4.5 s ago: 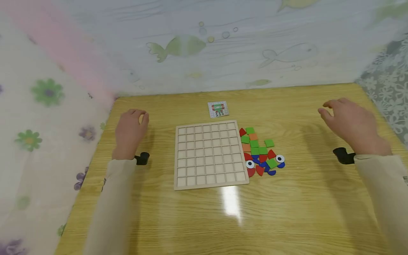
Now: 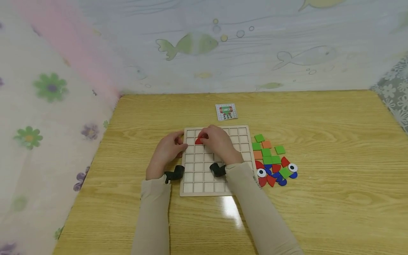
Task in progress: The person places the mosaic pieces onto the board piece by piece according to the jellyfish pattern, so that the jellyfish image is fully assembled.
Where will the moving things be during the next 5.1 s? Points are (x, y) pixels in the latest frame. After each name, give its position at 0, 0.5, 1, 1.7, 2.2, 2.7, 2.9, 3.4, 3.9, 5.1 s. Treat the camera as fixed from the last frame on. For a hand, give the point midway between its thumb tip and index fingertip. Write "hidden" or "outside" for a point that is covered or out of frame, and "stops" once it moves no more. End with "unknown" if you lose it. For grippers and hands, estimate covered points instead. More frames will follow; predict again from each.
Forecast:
green square tile: (259, 138) (259, 138) (259, 138) (259, 138) (259, 138) (256, 133) (253, 132) (244, 131) (222, 134) (208, 140)
right hand: (198, 139) (199, 138) (212, 138) (249, 133) (256, 137) (253, 132) (250, 130) (241, 128) (220, 133) (207, 139)

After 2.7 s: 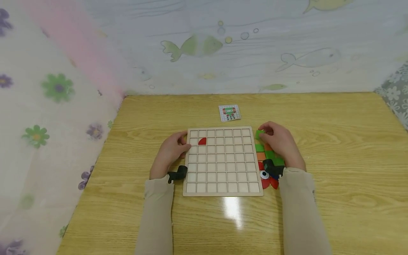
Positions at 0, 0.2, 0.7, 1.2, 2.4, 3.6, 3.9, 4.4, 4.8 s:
green square tile: (259, 135) (257, 133) (247, 132) (226, 135) (211, 141) stops
right hand: (257, 133) (254, 131) (245, 129) (224, 133) (211, 139) (236, 140) (246, 140) (257, 145) (257, 147)

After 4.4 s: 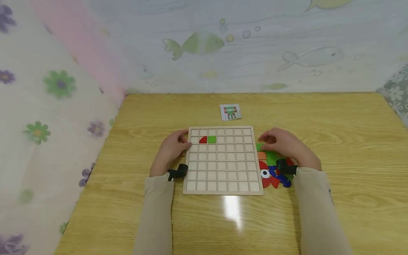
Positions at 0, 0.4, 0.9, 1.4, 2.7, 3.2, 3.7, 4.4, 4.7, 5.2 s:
green square tile: (260, 147) (260, 147) (261, 147) (260, 140) (227, 138) (221, 139) stops
right hand: (258, 144) (258, 146) (259, 146) (257, 139) (226, 135) (220, 136) (220, 138) (226, 132) (233, 134) (255, 136)

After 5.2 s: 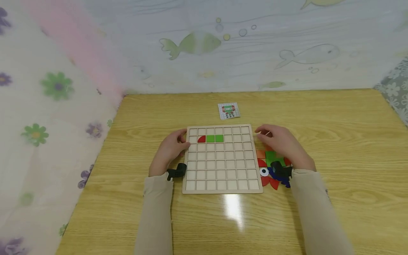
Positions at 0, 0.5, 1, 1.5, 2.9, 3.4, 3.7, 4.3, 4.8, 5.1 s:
green square tile: (283, 148) (283, 148) (282, 147) (280, 145) (251, 133) (236, 135) (231, 137) stops
right hand: (254, 135) (269, 138) (279, 146) (278, 146) (249, 130) (235, 134) (231, 135) (228, 137) (228, 136) (233, 134)

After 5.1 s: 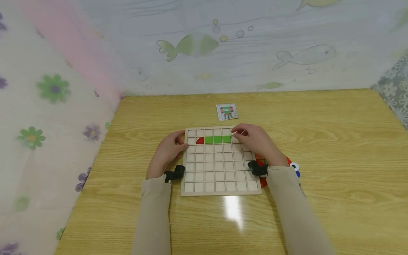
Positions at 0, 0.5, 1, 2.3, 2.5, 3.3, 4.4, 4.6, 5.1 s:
red quarter-circle tile: (288, 160) hidden hidden (285, 157) (286, 155) (280, 142) (247, 138) (243, 138) (236, 138)
right hand: (231, 135) (239, 141) (260, 149) (281, 159) (282, 158) (276, 145) (243, 136) (238, 136) (234, 136)

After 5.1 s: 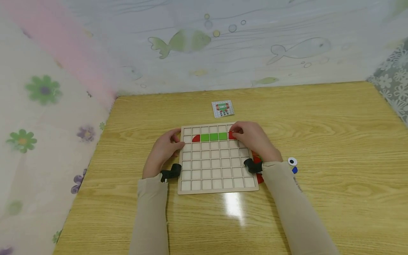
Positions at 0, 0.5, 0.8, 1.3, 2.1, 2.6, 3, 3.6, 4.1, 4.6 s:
right hand: (230, 133) (228, 135) (229, 135) (237, 128) (253, 135) (262, 141) stops

